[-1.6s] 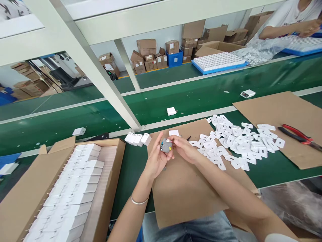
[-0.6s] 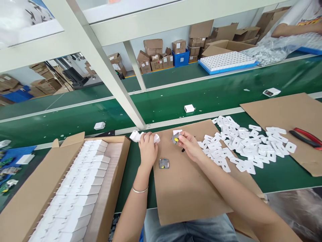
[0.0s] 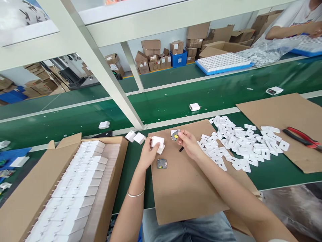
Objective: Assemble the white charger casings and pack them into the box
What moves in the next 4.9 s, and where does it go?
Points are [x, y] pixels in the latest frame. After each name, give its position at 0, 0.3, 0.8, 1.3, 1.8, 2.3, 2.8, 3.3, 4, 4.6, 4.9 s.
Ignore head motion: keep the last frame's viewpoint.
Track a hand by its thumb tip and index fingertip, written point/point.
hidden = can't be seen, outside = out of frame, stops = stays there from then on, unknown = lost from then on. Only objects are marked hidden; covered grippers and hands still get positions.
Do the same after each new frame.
grey circuit board with yellow part: [175, 136] [175, 137] [167, 149] [164, 154] [167, 146] [166, 148] [166, 149] [164, 154] [168, 145] [168, 144] hidden
white charger casing: [157, 142] [154, 140] [156, 145] [158, 147] [159, 145] [158, 146] [159, 146] [163, 151] [167, 144] [168, 143] [168, 147]
white charger casing: [161, 149] [156, 144] [156, 144] [156, 144] [156, 144] [156, 144] [156, 144] [156, 144] [156, 144] [156, 144] [153, 143]
left hand: [159, 142]/[156, 139] [156, 140]/[156, 139] [154, 144]/[158, 138] [156, 147]/[160, 141] [159, 145]/[164, 140] [158, 147]/[163, 140] [159, 148]/[164, 140] [161, 150]/[169, 143] [169, 147]/[171, 142] [169, 148]/[171, 137] [169, 153]/[172, 141]
right hand: [179, 132]/[180, 137] [178, 135]/[179, 135] [168, 159]/[170, 145] [166, 161]/[164, 151] [168, 154]/[171, 144] [166, 157]/[168, 145] [166, 156]/[167, 146] [169, 151]/[165, 147] [171, 141]/[172, 146] [170, 142]/[171, 142] [179, 134]/[179, 135]

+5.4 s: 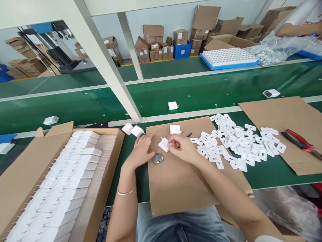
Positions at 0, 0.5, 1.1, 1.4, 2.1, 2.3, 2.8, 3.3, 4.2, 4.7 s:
grey circuit board with yellow part: [158, 159] [158, 160] [165, 147] [168, 144] [169, 144] [168, 144] [169, 143] [170, 142] [165, 143] [169, 141]
white charger casing: [147, 137] [143, 135] [159, 144] [161, 144] [162, 144] [162, 144] [163, 144] [164, 144] [164, 144] [168, 142]
left hand: [153, 151]/[156, 133] [147, 141]/[147, 131] [159, 150]/[164, 136] [162, 149]/[168, 137] [163, 147]/[167, 136] [163, 148]/[168, 137] [164, 148]/[168, 136] [163, 149]/[170, 135] [167, 150]/[171, 134] [166, 147]/[163, 127]
right hand: [169, 146]/[170, 147] [160, 163]/[160, 157] [169, 151]/[169, 142] [168, 149]/[167, 141] [170, 149]/[168, 142] [170, 149]/[167, 142] [170, 149]/[167, 141] [172, 148]/[168, 140] [173, 140]/[172, 138] [170, 141]/[174, 142]

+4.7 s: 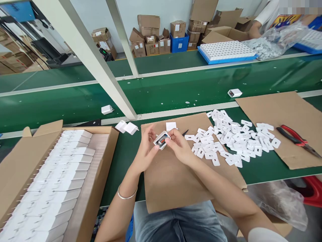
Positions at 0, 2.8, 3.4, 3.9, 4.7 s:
grey circuit board with yellow part: [162, 141] hidden [147, 127] [152, 138] hidden
white charger casing: [162, 141] hidden [147, 131] [152, 139] [165, 151]
white slotted cover plate: hidden hidden [189, 139] [194, 124] [165, 150]
left hand: [160, 146]/[157, 126] [171, 136]/[164, 118] [151, 133]/[144, 128] [157, 139]/[156, 132] [165, 153]/[169, 135]

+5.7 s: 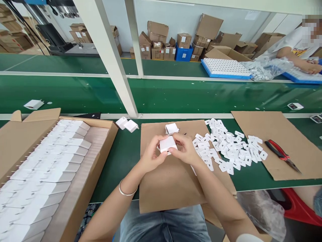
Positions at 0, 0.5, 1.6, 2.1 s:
white charger casing: hidden hidden [163, 144] [170, 144]
white charger casing: [168, 144] [166, 140] [150, 130] [150, 130]
white slotted cover plate: [169, 149] [166, 143] hidden hidden
white slotted cover plate: hidden hidden [196, 139] [186, 137]
left hand: [167, 152]/[167, 139] [165, 144]/[167, 136] [157, 147]/[167, 141] [169, 151]/[173, 136]
right hand: [167, 149]/[177, 148] [167, 139]/[177, 146] [196, 143]/[197, 140] [191, 133]/[184, 129]

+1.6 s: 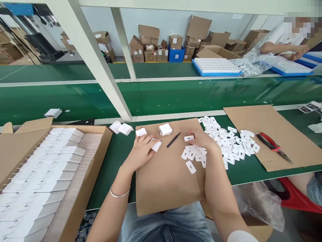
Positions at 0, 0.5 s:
white slotted cover plate: [189, 138] [176, 137]
left hand: [151, 149]/[161, 142] [161, 152]/[164, 137]
right hand: [189, 142]/[190, 139] [180, 133]/[174, 129]

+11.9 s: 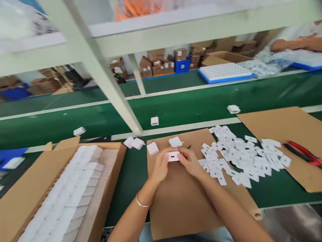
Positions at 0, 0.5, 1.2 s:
white slotted cover plate: [173, 157] [177, 161] [177, 167]
left hand: [168, 152]/[177, 151] [177, 162]/[180, 152] [175, 167]/[183, 155]
right hand: [178, 154]/[182, 161] [174, 163]/[182, 159] [175, 168]/[182, 161]

